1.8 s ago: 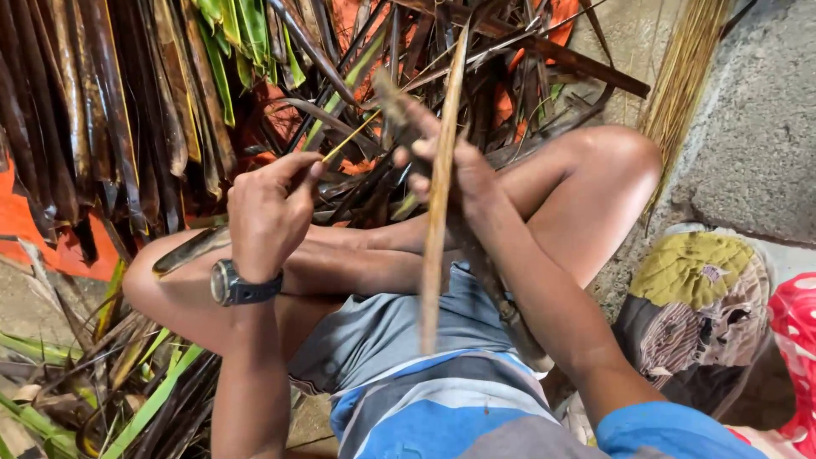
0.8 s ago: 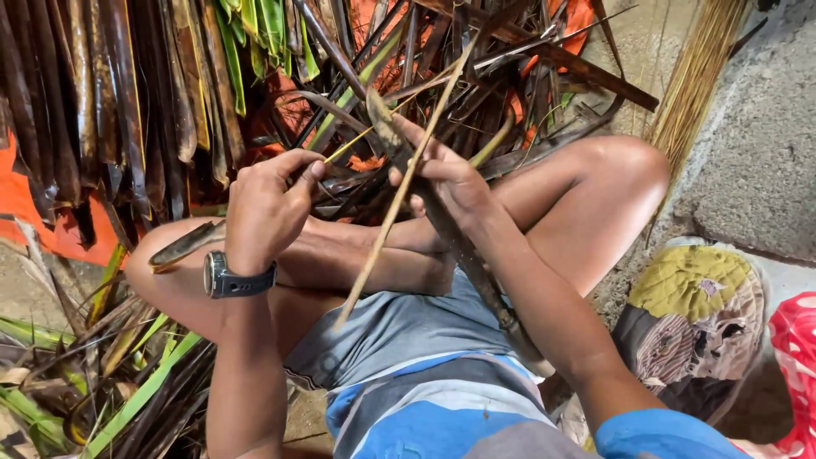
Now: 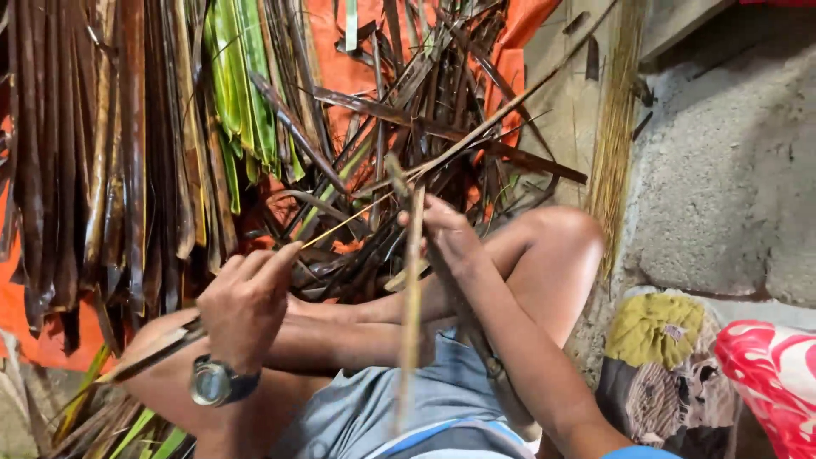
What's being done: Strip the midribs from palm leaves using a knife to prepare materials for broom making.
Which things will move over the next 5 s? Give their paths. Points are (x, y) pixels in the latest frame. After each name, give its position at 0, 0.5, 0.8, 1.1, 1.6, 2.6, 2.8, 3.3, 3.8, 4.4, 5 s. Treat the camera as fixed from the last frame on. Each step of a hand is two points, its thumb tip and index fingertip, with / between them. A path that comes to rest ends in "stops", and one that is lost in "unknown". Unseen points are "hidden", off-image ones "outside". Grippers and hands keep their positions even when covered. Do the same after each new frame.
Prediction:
long dark knife: (456, 296) (451, 280) (441, 273) (442, 274) (460, 261) (447, 266) (433, 281) (489, 248) (448, 263) (462, 244) (421, 274)
thin yellow palm midrib: (351, 218) (354, 203) (356, 197) (352, 196) (350, 179) (344, 186) (345, 190) (325, 188) (353, 175) (337, 179) (333, 192)
long brown palm leaf strip: (412, 287) (442, 285) (438, 291) (438, 294) (438, 260) (439, 285) (433, 268) (394, 270) (381, 251) (372, 262) (344, 245)
left hand: (284, 267)/(297, 250) (344, 218)/(347, 214) (348, 204)/(353, 205) (331, 213)/(338, 211) (340, 188)/(346, 183) (327, 199)/(336, 192) (331, 201)/(339, 193) (307, 201)/(315, 192) (345, 182)/(348, 180) (328, 187)/(334, 183) (331, 191)/(340, 193)
right hand: (421, 213)/(408, 187) (403, 203)/(389, 174) (395, 205)/(382, 175) (402, 200)/(391, 174) (414, 180)/(404, 150) (409, 187)/(401, 149) (388, 211)/(378, 173) (467, 151)/(468, 119) (408, 182)/(400, 151) (432, 156)/(427, 126) (375, 209)/(363, 184)

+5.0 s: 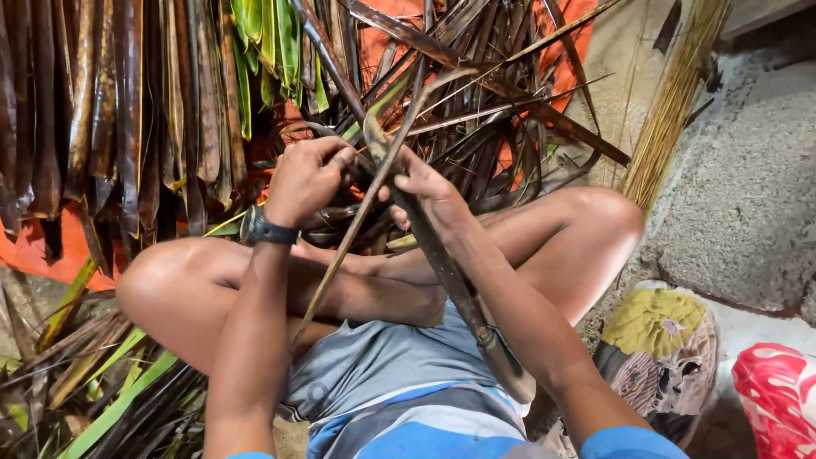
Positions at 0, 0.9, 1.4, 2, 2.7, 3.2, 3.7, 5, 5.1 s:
long dark knife: (440, 261) (472, 252) (456, 272) (498, 250) (475, 244) (523, 228) (512, 221) (443, 260) (448, 258)
thin yellow palm midrib: (354, 153) (336, 163) (353, 171) (359, 159) (370, 145) (188, 114) hidden (366, 146) (369, 146)
long brown palm leaf strip: (360, 217) (323, 270) (324, 280) (329, 260) (395, 208) (317, 218) (289, 115) (280, 73) (280, 73)
left hand: (353, 151)/(362, 156) (337, 166)/(345, 164) (355, 174)/(361, 175) (345, 170)/(352, 169) (355, 159)/(366, 148) (152, 120)/(168, 122) (36, 159)/(49, 116) (376, 147)/(389, 148) (377, 146)/(388, 153)
right hand: (399, 181)/(389, 148) (437, 158)/(432, 120) (418, 188)/(410, 149) (486, 145)/(482, 111) (449, 156)/(446, 119) (537, 117)/(543, 80) (516, 120)/(524, 78) (402, 196)/(393, 140) (407, 190)/(399, 131)

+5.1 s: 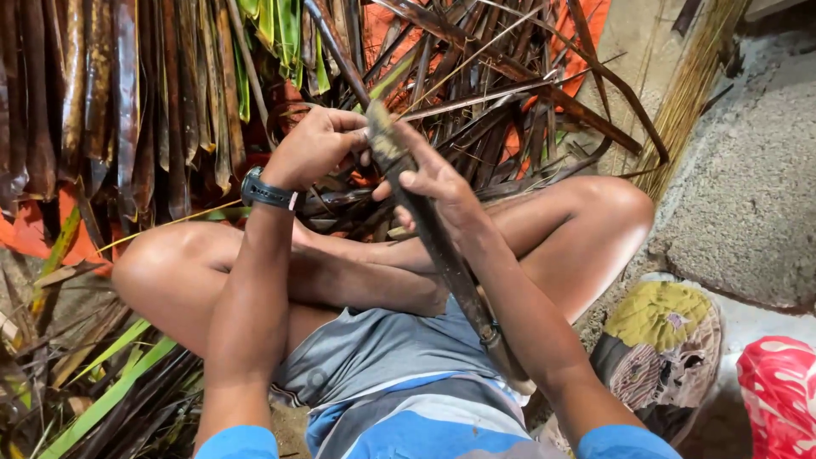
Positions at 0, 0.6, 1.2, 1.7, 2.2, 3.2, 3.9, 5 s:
long dark knife: (442, 250) (471, 237) (456, 243) (448, 249) (507, 222) (510, 230) (503, 234) (459, 249)
thin yellow palm midrib: (362, 131) (373, 128) (378, 123) (376, 126) (346, 128) (283, 135) (378, 152) (389, 129)
left hand: (370, 131)/(381, 139) (364, 138)/(374, 145) (372, 129)/(378, 124) (367, 127)/(375, 125) (336, 135)/(344, 129) (259, 140)/(269, 130) (375, 157)/(386, 153) (385, 140)/(389, 139)
right hand: (400, 178)/(393, 116) (445, 144)/(441, 84) (428, 164)/(422, 110) (416, 171)/(411, 116) (515, 124)/(525, 70) (516, 134)/(530, 81) (506, 136)/(514, 85) (428, 168)/(426, 114)

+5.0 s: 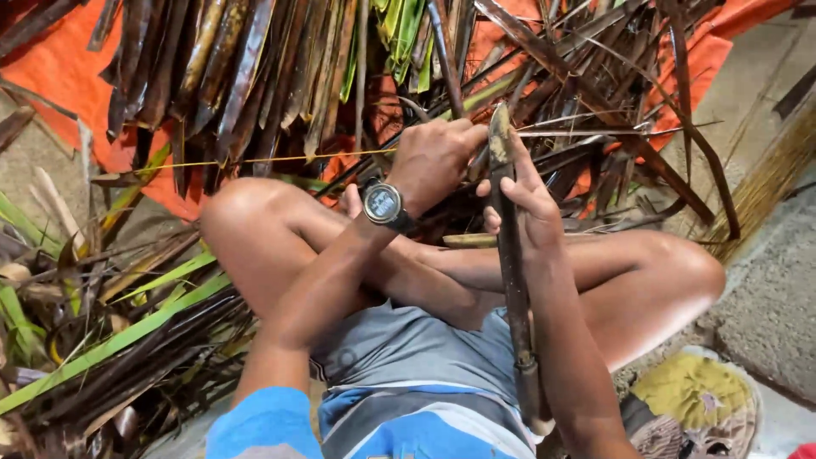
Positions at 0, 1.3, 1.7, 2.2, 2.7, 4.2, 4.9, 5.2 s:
long dark knife: (513, 268) (513, 263) (506, 267) (532, 263) (583, 267) (547, 286) (517, 292) (566, 289)
thin yellow palm midrib: (478, 138) (458, 130) (464, 131) (455, 130) (390, 110) (437, 162) (477, 187) (449, 165)
bent tan palm leaf strip: hidden hidden hidden hidden hidden (243, 207) (271, 190) (282, 136)
left hand: (471, 147)/(475, 147) (451, 133)/(457, 133) (455, 134)/(465, 132) (440, 132)/(451, 132) (384, 114)/(389, 112) (426, 161)/(433, 153) (488, 197)/(488, 197) (370, 168)/(376, 165)
right hand: (504, 183)/(513, 132) (514, 179)/(523, 125) (496, 183)/(501, 129) (544, 174)/(559, 123) (634, 172)/(665, 129) (560, 185)/(551, 153) (514, 192)/(505, 177) (609, 193)/(597, 155)

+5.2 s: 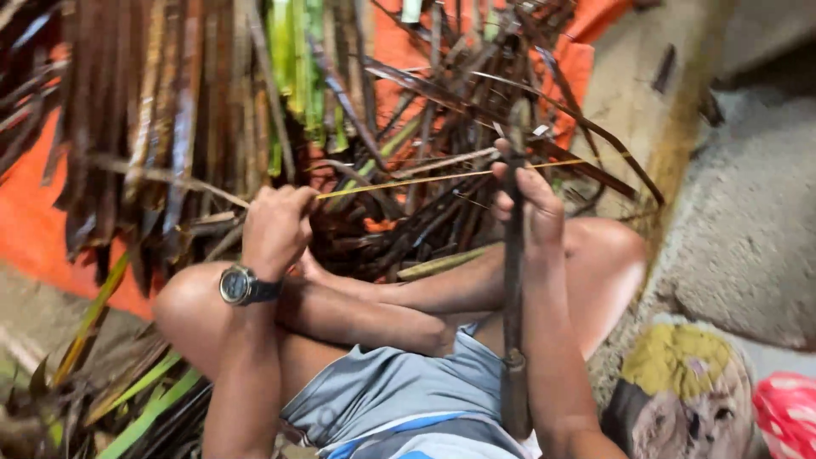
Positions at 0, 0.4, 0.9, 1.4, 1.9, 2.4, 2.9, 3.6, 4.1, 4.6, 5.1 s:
long dark knife: (513, 268) (501, 275) (468, 278) (459, 270) (456, 269) (447, 273) (473, 258) (467, 265) (435, 284) (434, 291) (481, 256)
thin yellow palm midrib: (383, 186) (183, 127) (318, 188) (352, 225) (344, 246) (317, 259) (312, 256) (314, 244) (311, 244) (309, 238) (295, 240)
bent tan palm leaf strip: (223, 195) (326, 140) (264, 139) stops
left hand: (312, 205)/(318, 202) (204, 126)/(222, 117) (370, 160)/(378, 163) (423, 212)/(429, 219) (407, 202)/(409, 190) (375, 188)/(380, 189) (370, 208)/(381, 211) (348, 210)/(356, 214) (344, 211)/(349, 216) (334, 207)/(339, 206) (310, 218)/(319, 217)
right hand: (519, 173)/(502, 145) (499, 180)/(477, 150) (439, 202)/(422, 190) (429, 193)/(424, 187) (423, 195)/(420, 182) (410, 205)/(412, 166) (443, 175)/(441, 149) (433, 178)/(434, 147) (389, 221)/(390, 183) (388, 236)/(379, 195) (460, 166)/(457, 132)

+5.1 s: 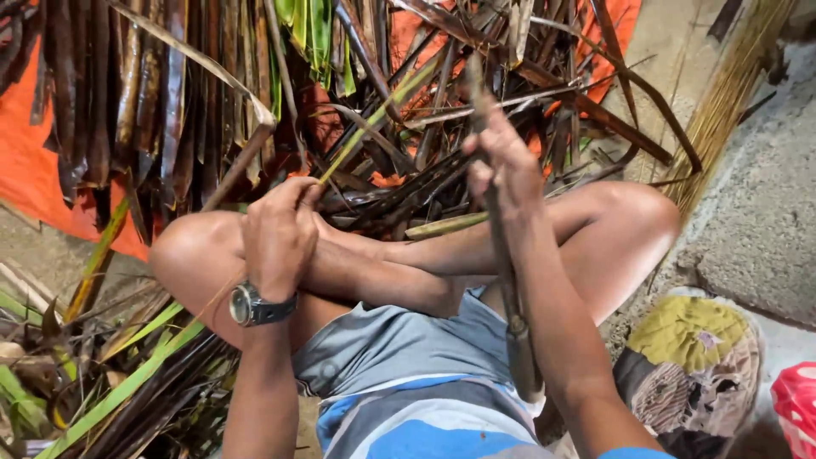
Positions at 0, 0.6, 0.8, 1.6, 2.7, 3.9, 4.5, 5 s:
long dark knife: (500, 236) (486, 235) (479, 236) (473, 245) (439, 267) (493, 238) (500, 268) (503, 279)
thin yellow palm midrib: (296, 210) (307, 218) (306, 209) (320, 207) (317, 210) (371, 113) (449, 71) (742, 83)
left hand: (312, 186)/(322, 185) (338, 190)/(351, 190) (329, 182)/(341, 180) (349, 184)/(357, 179) (341, 193)/(348, 184) (376, 155)/(409, 157) (446, 142)/(470, 134) (485, 333)/(529, 358)
right hand: (484, 133)/(483, 91) (459, 144)/(454, 94) (450, 156)/(441, 111) (438, 167)/(431, 116) (398, 206)/(388, 155) (488, 143)/(499, 110) (493, 179)/(488, 131) (719, 134)/(736, 110)

